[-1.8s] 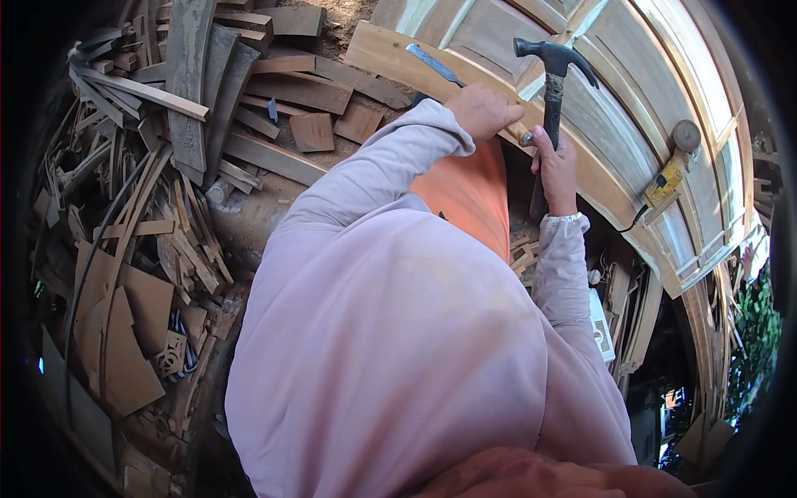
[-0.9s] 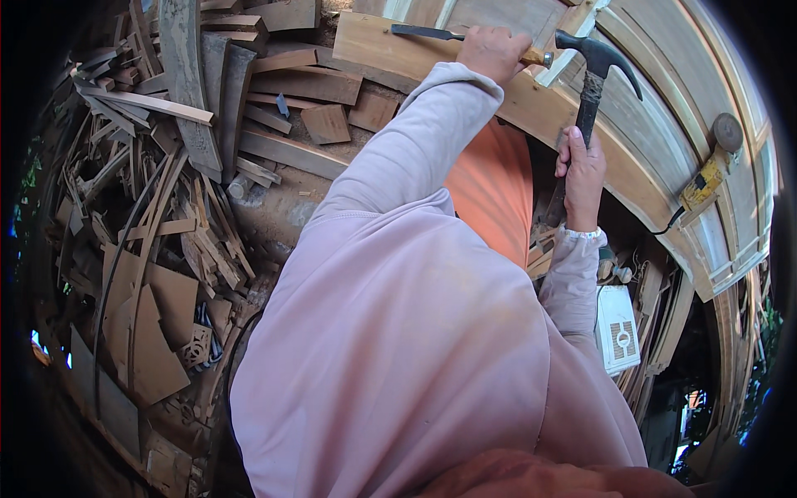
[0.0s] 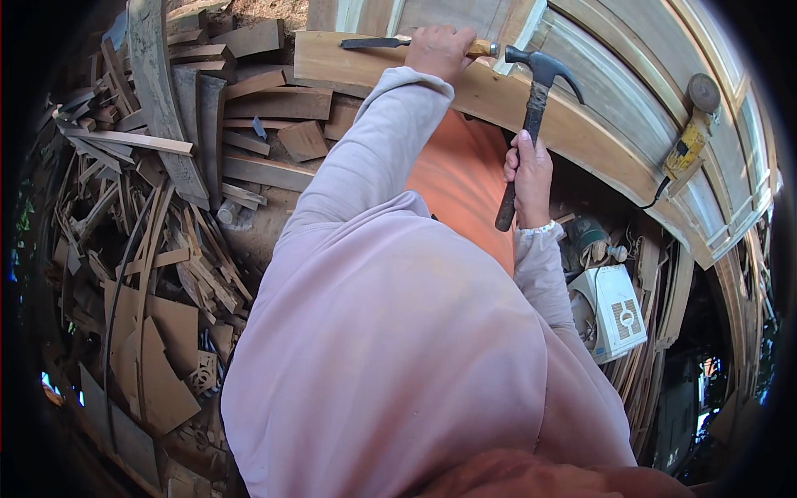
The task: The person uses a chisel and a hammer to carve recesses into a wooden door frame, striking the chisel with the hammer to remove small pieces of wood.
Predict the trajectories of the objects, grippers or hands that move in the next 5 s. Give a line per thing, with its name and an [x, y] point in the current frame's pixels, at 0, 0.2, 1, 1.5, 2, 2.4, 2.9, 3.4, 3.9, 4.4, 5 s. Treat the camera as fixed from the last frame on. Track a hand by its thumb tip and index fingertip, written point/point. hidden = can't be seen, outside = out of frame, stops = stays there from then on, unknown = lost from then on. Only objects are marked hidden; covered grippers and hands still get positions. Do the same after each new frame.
wooden-handled chisel: [417, 44] [416, 43] [416, 48] [286, 42] [294, 52] [307, 45] [300, 49] [292, 54] [284, 59] [272, 83] [299, 110]
black claw hammer: [529, 131] [583, 135] [569, 132] [605, 113] outside outside [168, 48] outside [598, 38] [599, 150] [488, 191]
left hand: [478, 56]/[469, 41] [476, 56]/[468, 42] [469, 59]/[467, 47] [287, 17]/[269, 17] [236, 64]/[243, 65] [251, 49]/[257, 50] [257, 22]/[265, 28] [242, 63]/[246, 66] [295, 54]/[277, 59] [283, 68]/[284, 72] [282, 85]/[291, 80]
right hand: [528, 131]/[519, 144] [577, 133]/[561, 140] [565, 133]/[551, 142] [602, 120]/[586, 121] outside/[411, 0] [277, 5]/outside [139, 69]/[148, 54] unknown

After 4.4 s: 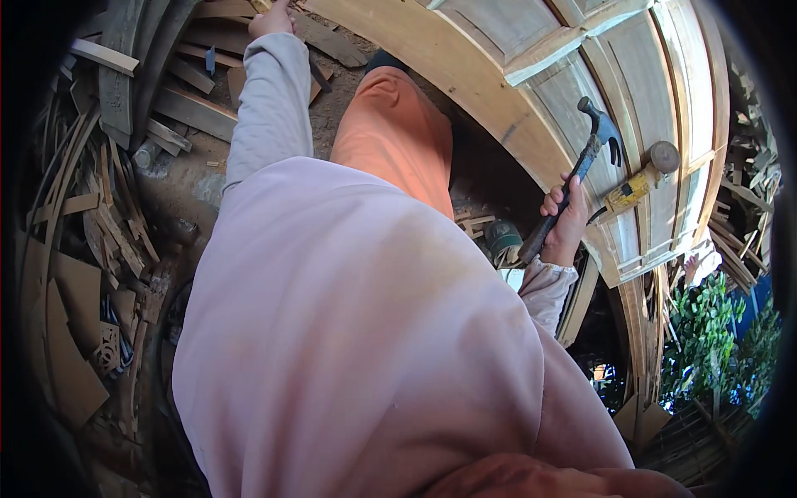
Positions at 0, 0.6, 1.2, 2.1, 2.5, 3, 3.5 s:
wooden-handled chisel: [264, 7] [275, 48] [352, 56] [529, 140] [518, 131] [527, 133] [525, 131]
black claw hammer: [575, 178] [452, 183] [451, 195] [542, 233] [531, 235] [538, 239] [544, 243]
left hand: outside [271, 13]/[281, 13] [316, 15]/[329, 13] [543, 191]/[547, 174] [534, 172]/[538, 160] stops
right hand: [578, 177]/[564, 176] [442, 202]/[452, 204] [445, 222]/[457, 221] [529, 235]/[525, 236] [518, 237]/[515, 237] unknown

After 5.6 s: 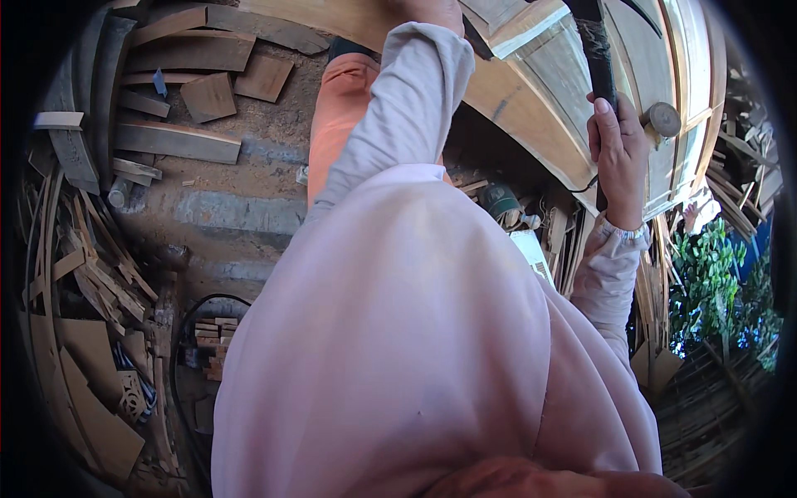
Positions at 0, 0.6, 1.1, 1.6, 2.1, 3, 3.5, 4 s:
wooden-handled chisel: hidden outside outside [346, 4] [254, 103] [491, 181] [481, 56] outside
black claw hammer: [604, 90] outside [695, 53] [741, 113] [585, 218] [592, 252] [556, 191] [609, 150]
left hand: outside outside outside outside [177, 75]/[194, 82] [486, 131]/[486, 142] outside [601, 30]/[599, 14]
right hand: [601, 100]/[591, 108] outside outside unknown

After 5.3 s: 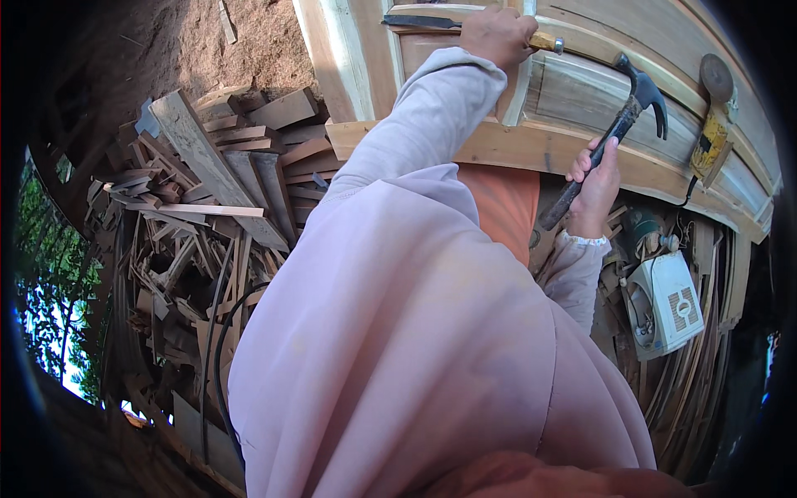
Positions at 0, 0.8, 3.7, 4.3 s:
wooden-handled chisel: [472, 29] [474, 22] [335, 97] [366, 73]
black claw hammer: [606, 143] [622, 148] hidden [581, 78]
left hand: [534, 37]/[526, 32] [539, 28]/[529, 17] [336, 80]/[331, 82] [391, 18]/[372, 36]
right hand: [618, 140]/[593, 144] [630, 147]/[607, 155] unknown

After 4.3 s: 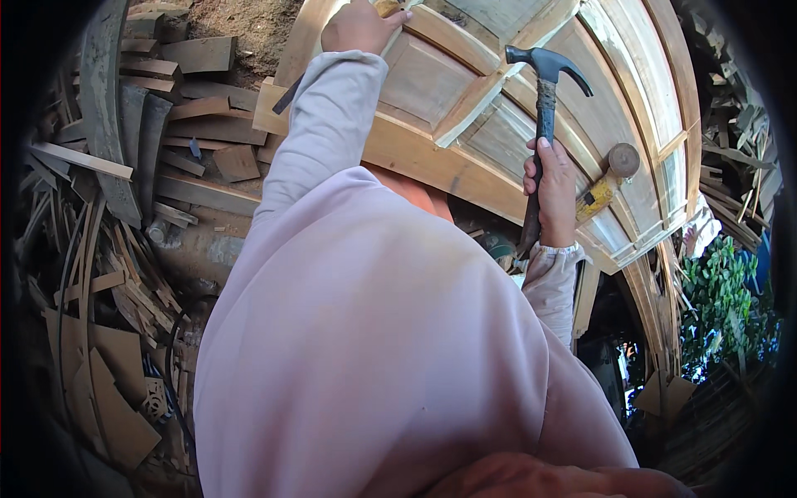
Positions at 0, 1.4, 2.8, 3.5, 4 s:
wooden-handled chisel: [339, 47] [542, 131] [534, 115] [498, 141] [480, 133]
black claw hammer: [544, 139] [571, 233] [574, 234] [537, 227] [500, 232]
left hand: [405, 11]/[368, 15] [559, 172]/[562, 162] [557, 148]/[555, 134] [497, 184]/[501, 174] [471, 179]/[476, 170]
right hand: [545, 138]/[531, 145] [577, 236]/[565, 227] [579, 234]/[568, 230] [538, 232]/[524, 229] [499, 237]/[486, 234]

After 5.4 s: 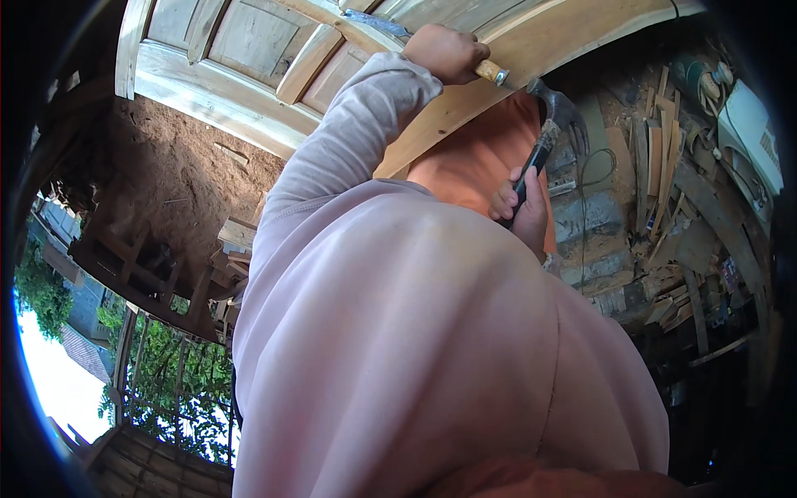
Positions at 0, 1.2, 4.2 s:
wooden-handled chisel: [421, 41] [300, 21] [265, 105]
black claw hammer: [536, 159] outside hidden
left hand: [475, 76]/[474, 58] [208, 21]/[212, 25] [229, 93]/[233, 97]
right hand: [531, 170]/[512, 180] outside unknown

